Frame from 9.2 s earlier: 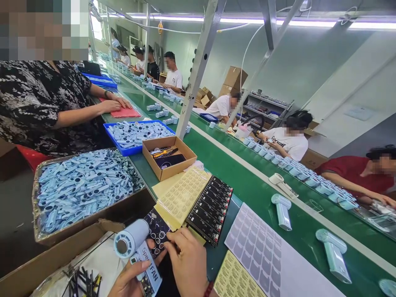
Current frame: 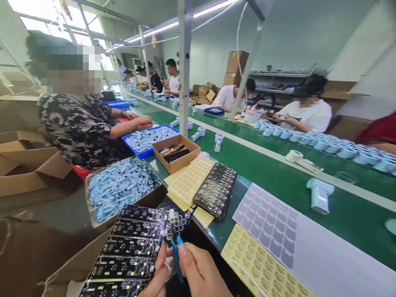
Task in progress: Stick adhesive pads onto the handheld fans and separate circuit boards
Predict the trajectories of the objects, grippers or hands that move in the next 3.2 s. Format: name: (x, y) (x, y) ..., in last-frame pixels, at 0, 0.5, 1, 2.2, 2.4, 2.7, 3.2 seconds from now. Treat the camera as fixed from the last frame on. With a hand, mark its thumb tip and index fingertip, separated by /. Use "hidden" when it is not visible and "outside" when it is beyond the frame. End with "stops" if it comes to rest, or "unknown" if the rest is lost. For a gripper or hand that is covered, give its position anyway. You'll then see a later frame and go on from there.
blue-handled cutters: (177, 252) outside hidden hidden hidden hidden hidden

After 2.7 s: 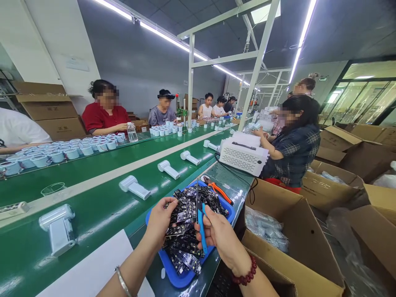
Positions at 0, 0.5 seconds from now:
blue-handled cutters: (202, 226) (210, 243)
right hand: (205, 204)/(206, 224) (217, 225)/(216, 252)

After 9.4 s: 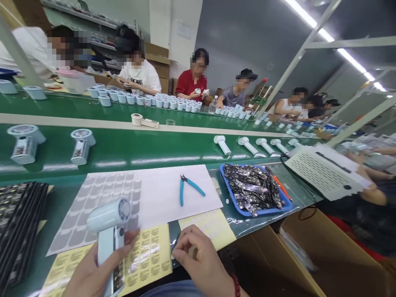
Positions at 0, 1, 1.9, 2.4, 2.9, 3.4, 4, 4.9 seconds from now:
light blue handheld fan: (110, 239) (112, 225) (126, 162) (136, 139) stops
light blue handheld fan: (81, 145) (81, 145) (81, 145) (81, 145) (86, 172) (94, 217) (71, 242) (96, 253)
gray adhesive pad: hidden hidden hidden hidden hidden (127, 249) (99, 260) hidden
left hand: (134, 242)/(129, 235) (117, 210)/(132, 211) (133, 166)/(136, 166) (130, 140)/(123, 137) unknown
right hand: (175, 256)/(174, 257) (134, 246)/(134, 250) (152, 185)/(151, 180) (144, 190)/(132, 179) (142, 187)/(133, 175) (137, 238)/(145, 203) (109, 260)/(116, 218) (160, 224)/(161, 230)

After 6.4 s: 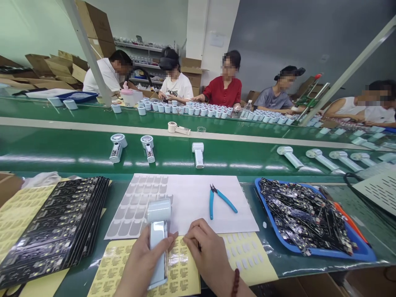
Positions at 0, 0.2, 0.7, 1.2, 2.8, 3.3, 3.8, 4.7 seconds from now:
light blue handheld fan: (158, 238) (156, 239) (169, 222) (176, 212) (194, 153) stops
light blue handheld fan: (148, 148) (148, 148) (148, 148) (148, 148) (167, 148) (146, 185) (119, 230) (144, 228)
left hand: (177, 231)/(169, 226) (177, 231)/(168, 226) (168, 205)/(177, 207) (177, 197)/(183, 201) (177, 167)/(173, 156) unknown
right hand: (189, 236)/(186, 247) (188, 241)/(189, 251) (176, 246)/(177, 251) (186, 228)/(188, 234) (260, 250)/(256, 259) (226, 234)/(222, 238) (172, 202)/(167, 184) (150, 249)/(164, 208)

